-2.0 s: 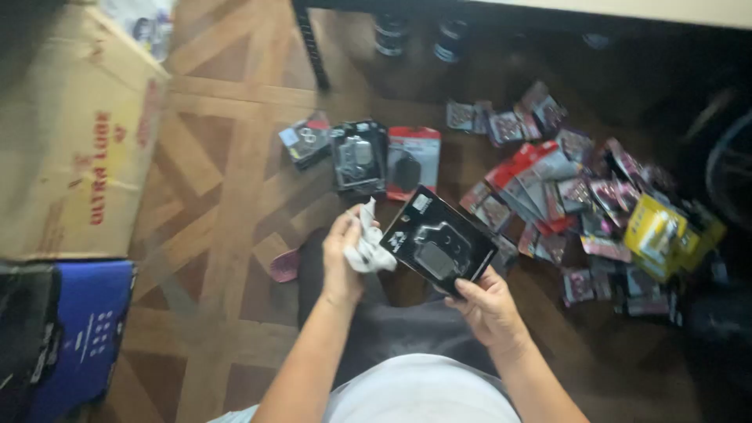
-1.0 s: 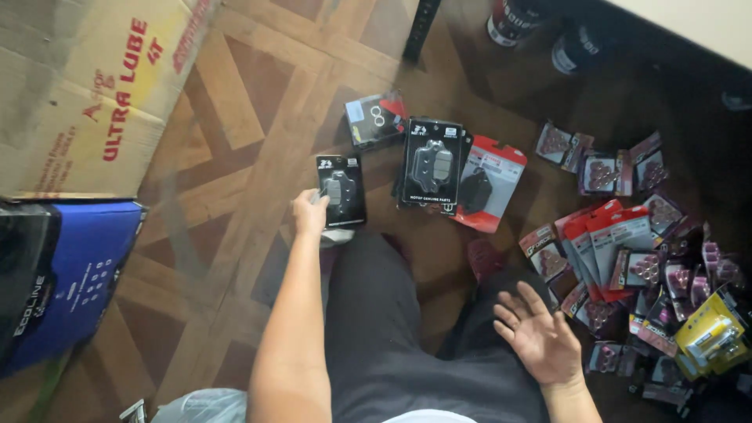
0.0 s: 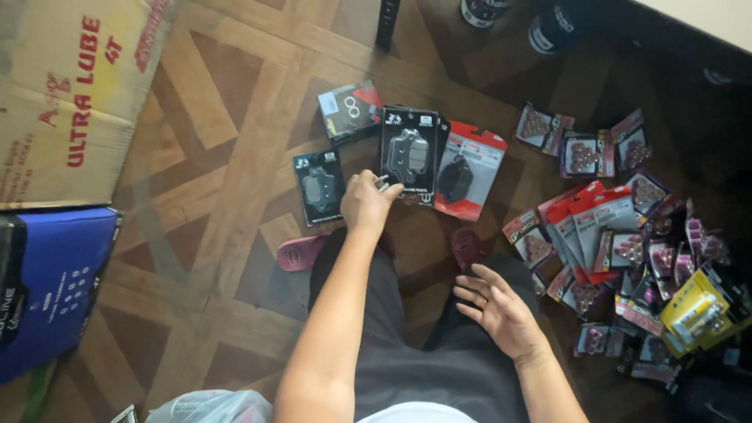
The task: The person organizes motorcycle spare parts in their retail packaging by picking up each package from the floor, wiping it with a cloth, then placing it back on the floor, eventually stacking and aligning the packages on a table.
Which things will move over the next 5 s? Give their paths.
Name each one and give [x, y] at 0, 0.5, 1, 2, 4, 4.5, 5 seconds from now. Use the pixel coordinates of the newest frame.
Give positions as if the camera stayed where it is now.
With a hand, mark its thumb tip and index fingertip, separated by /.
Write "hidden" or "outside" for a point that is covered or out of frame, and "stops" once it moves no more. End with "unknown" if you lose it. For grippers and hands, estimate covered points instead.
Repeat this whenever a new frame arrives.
white wiping cloth: [382, 183] [351, 221] [306, 225] [389, 260] hidden hidden [328, 251]
small black brake pad package: [409, 150] [357, 158] [323, 187] [312, 187] stops
small pink G-Force blister pack: hidden hidden hidden [577, 336] [577, 336] [555, 334] [531, 362]
black package with red brake pads: hidden hidden hidden hidden [719, 353] [719, 353] [686, 374]
left hand: [400, 188]/[376, 185] [335, 196]/[327, 188] [311, 217]/[306, 216] [381, 222]/[392, 226] unknown
right hand: [501, 287]/[474, 265] [515, 279]/[484, 261] [511, 279]/[479, 262] [572, 299]/[530, 261] [620, 347]/[620, 362] [585, 336]/[595, 345] [619, 374]/[632, 373]

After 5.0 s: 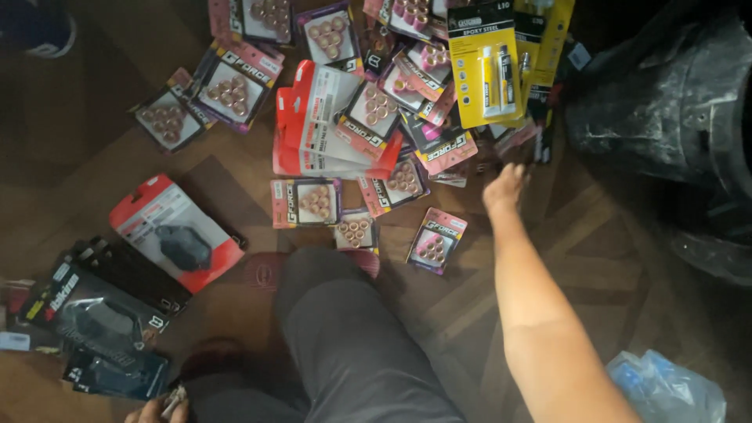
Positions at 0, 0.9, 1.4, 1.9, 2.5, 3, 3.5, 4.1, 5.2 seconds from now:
white wiping cloth: [174, 402] [342, 353] outside outside outside outside outside outside [210, 415]
black package with red brake pads: [529, 143] [404, 237] outside outside outside outside outside [172, 376] [174, 346]
red and white Yamaha brake pad package: [176, 234] [176, 234] [176, 234] [176, 234] [176, 234] [176, 234] [176, 234] [176, 234] [135, 217]
left hand: [181, 395]/[180, 393] [348, 358]/[347, 341] outside outside outside outside outside [213, 401]/[213, 379] [207, 383]/[212, 358]
right hand: [502, 175]/[510, 161] [404, 220]/[437, 209] [366, 379]/[354, 352] outside outside outside outside/[242, 414] [249, 358]/[252, 330] [178, 215]/[189, 202]

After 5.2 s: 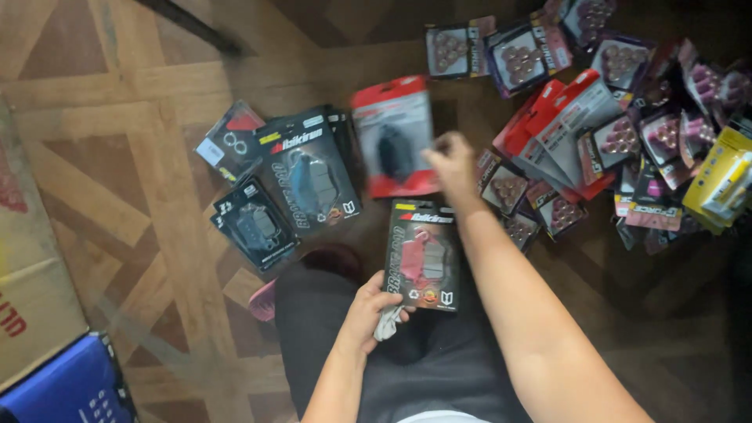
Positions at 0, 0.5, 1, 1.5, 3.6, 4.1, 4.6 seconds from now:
white wiping cloth: [388, 322] [402, 270] [397, 227] [387, 306] hidden hidden [390, 286]
black package with red brake pads: [423, 256] [418, 192] [391, 154] [400, 157] stops
red and white Yamaha brake pad package: [396, 137] [564, 148] [525, 177] [432, 212] [351, 52] stops
red and white Yamaha brake pad package: [576, 132] [576, 132] [576, 132] [576, 132] [576, 132] [592, 151] [615, 146]
left hand: [398, 297]/[405, 280] [408, 237]/[409, 225] [391, 201]/[387, 200] [390, 273]/[390, 259] unknown
right hand: [424, 154]/[435, 148] [569, 184]/[583, 172] [544, 208]/[553, 201] [466, 240]/[464, 220] [565, 222]/[565, 214] [567, 174]/[577, 154] [651, 163]/[644, 165]

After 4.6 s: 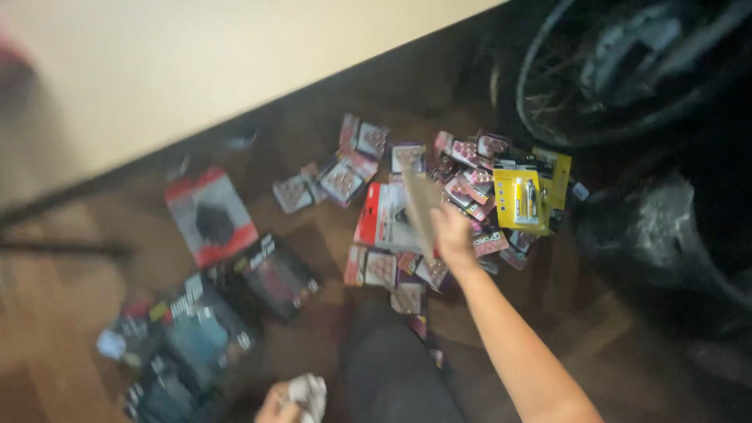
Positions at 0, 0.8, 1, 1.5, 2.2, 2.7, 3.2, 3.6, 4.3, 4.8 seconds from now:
white wiping cloth: [305, 396] [259, 403] [243, 406] [186, 415] [225, 391] [250, 395] [273, 399] [289, 401] [293, 396] [300, 405]
red and white Yamaha brake pad package: [421, 211] outside outside [307, 403] [311, 388] [286, 394] [294, 366] [253, 237] [212, 214] [204, 219]
left hand: [285, 412]/[288, 396] outside outside outside/[204, 404] [226, 415]/[224, 388] outside/[289, 420] [289, 420]/[294, 408] [290, 400]/[294, 389] [294, 392]/[297, 382] [300, 401]/[304, 388]
right hand: [436, 215]/[435, 217] outside outside/[324, 410] [339, 386]/[330, 380] [358, 387]/[344, 376] [345, 408]/[332, 399] [346, 380]/[342, 367] [285, 266]/[286, 259] [247, 221]/[249, 225] [371, 252]/[377, 222]

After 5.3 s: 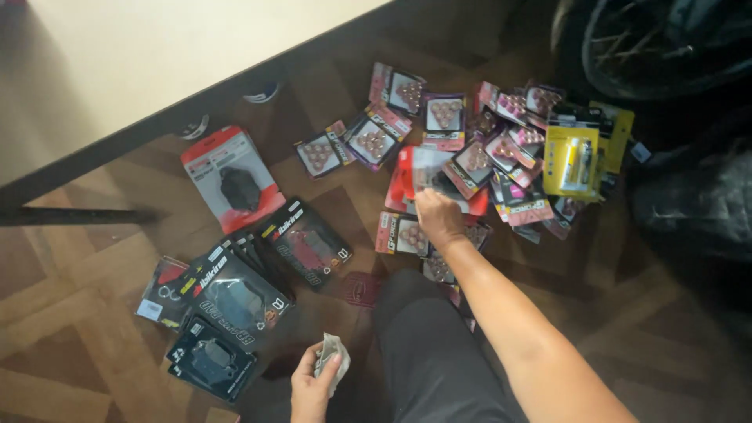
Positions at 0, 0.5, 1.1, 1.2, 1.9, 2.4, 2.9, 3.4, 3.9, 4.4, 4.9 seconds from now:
white wiping cloth: [333, 358] [326, 356] [314, 352] [316, 354] [336, 369] [360, 381] [287, 226] [297, 216] [343, 319] [343, 294] [310, 373]
red and white Yamaha brake pad package: [442, 180] [366, 301] [370, 328] [361, 331] [367, 302] [347, 296] [227, 172] [239, 173] [212, 184] stops
red and white Yamaha brake pad package: hidden [433, 192] [433, 192] [433, 192] [433, 192] [433, 192] [433, 192] [433, 192] [419, 187] [394, 228] [344, 333]
left hand: [338, 359]/[335, 344] [359, 337]/[349, 309] [308, 363]/[296, 344] [353, 390]/[347, 347] [349, 391]/[353, 378] [334, 357]/[344, 328] [257, 211]/[259, 209] [260, 210]/[267, 210] [343, 320]/[333, 300] [331, 297]/[326, 267] [326, 372]/[327, 348]
right hand: [419, 206]/[419, 205] [368, 350]/[378, 340] [383, 323]/[371, 313] [385, 319]/[374, 307] [406, 284]/[386, 275] [387, 278]/[373, 266] [387, 259]/[380, 255] [364, 256]/[361, 251] [413, 218]/[411, 195] [422, 240]/[426, 234] [363, 339]/[369, 315]

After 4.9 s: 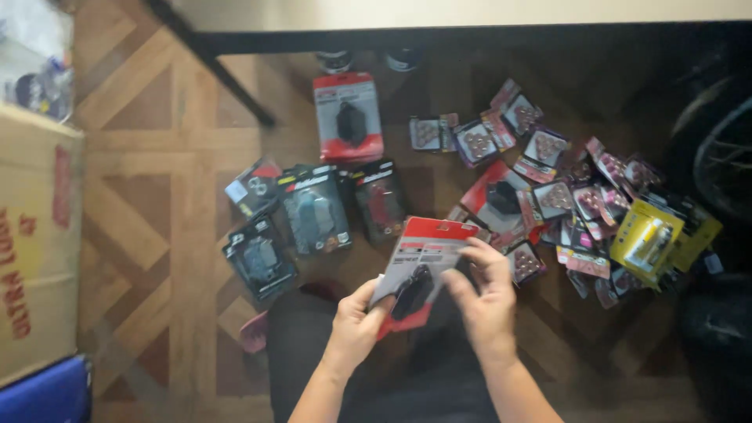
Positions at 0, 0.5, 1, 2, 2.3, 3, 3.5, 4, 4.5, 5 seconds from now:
white wiping cloth: [378, 294] [349, 287] [339, 272] [387, 339] [385, 251] [377, 186] [390, 201] [395, 199] [345, 188] hidden
red and white Yamaha brake pad package: [421, 274] [428, 270] [402, 314] [402, 271] [378, 186] [362, 128] [357, 137] [360, 136] [361, 137] [347, 136]
left hand: [392, 299]/[399, 281] [352, 288]/[350, 271] [391, 288]/[405, 242] [389, 301]/[390, 296] [374, 210]/[370, 207] [374, 170]/[369, 168] [364, 170]/[369, 173] [372, 177]/[379, 178] [349, 162]/[333, 157] [313, 157]/[311, 155]
right hand: [443, 279]/[455, 262] [453, 288]/[443, 272] [431, 322]/[421, 296] [425, 287]/[417, 273] [451, 270]/[445, 255] [467, 260]/[463, 254] [461, 262]/[458, 256] [455, 260]/[453, 255] [455, 260]/[453, 255] [462, 256]/[460, 251]

